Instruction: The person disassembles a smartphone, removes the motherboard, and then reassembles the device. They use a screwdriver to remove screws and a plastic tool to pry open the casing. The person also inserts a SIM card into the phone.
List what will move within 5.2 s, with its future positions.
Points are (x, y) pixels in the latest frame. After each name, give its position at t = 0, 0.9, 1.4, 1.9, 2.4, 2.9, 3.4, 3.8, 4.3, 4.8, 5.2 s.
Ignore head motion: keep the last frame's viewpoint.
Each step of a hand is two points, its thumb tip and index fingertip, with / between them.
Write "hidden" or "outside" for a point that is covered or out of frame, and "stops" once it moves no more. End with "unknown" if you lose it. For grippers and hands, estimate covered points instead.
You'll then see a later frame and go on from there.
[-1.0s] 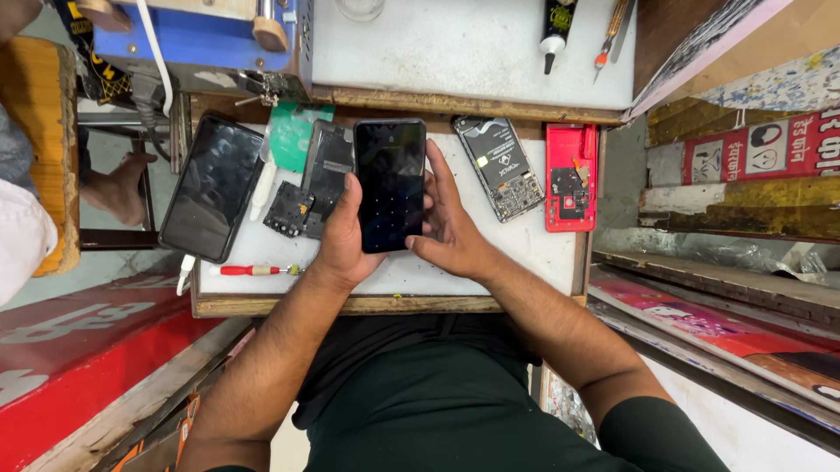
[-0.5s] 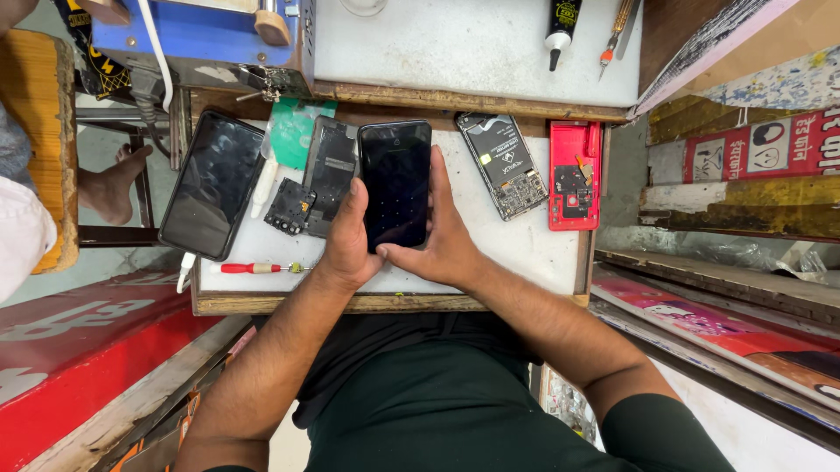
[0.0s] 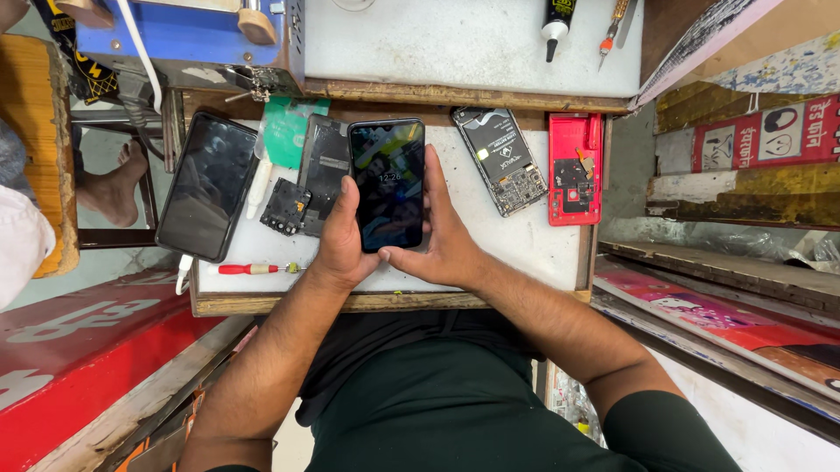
black smartphone with exposed back: (388, 185) (396, 190) (413, 219) (402, 225) stops
small black motherboard cover: (285, 207) (285, 207) (285, 207) (285, 207) (274, 204) (301, 210) (370, 233) (373, 230) (366, 235) (373, 239) (384, 244)
left hand: (345, 176)/(402, 162) (381, 202)/(414, 167) (427, 252)/(423, 208) (326, 239)/(304, 208) (273, 230)/(264, 214) (284, 221)/(285, 202) (358, 239)/(357, 215) (361, 237)/(358, 211) (354, 244)/(343, 214) (359, 244)/(353, 215) (372, 246)/(361, 220)
right hand: (386, 253)/(434, 148) (450, 192)/(454, 132) (499, 166)/(491, 150) (485, 175)/(475, 174) (473, 183)/(458, 175) (448, 249)/(443, 215) (430, 251)/(427, 204) (427, 254)/(418, 209) (454, 248)/(443, 213) (440, 257)/(432, 222) (444, 255)/(438, 226)

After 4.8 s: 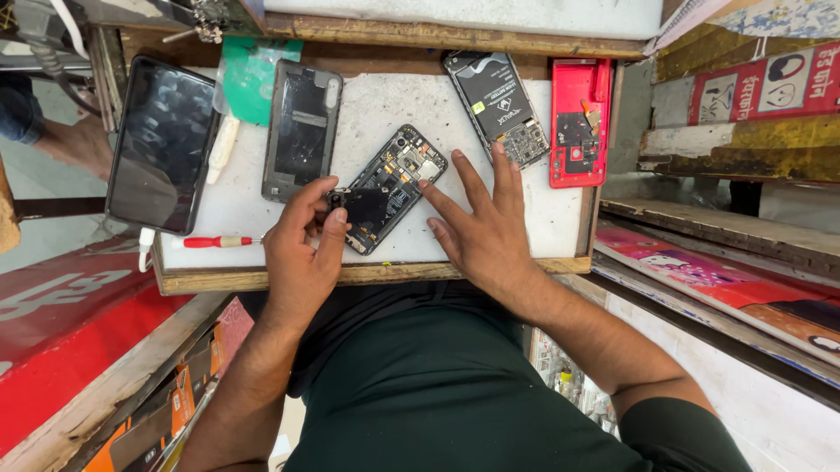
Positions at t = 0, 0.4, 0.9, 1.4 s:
small black motherboard cover: (357, 206) (370, 212) (379, 210) (363, 205)
left hand: (342, 212)/(333, 180) (356, 214)/(342, 185) (399, 239)/(368, 188) (387, 231)/(353, 191)
right hand: (432, 223)/(423, 186) (436, 222)/(430, 191) (416, 213)/(408, 198) (404, 221)/(395, 206)

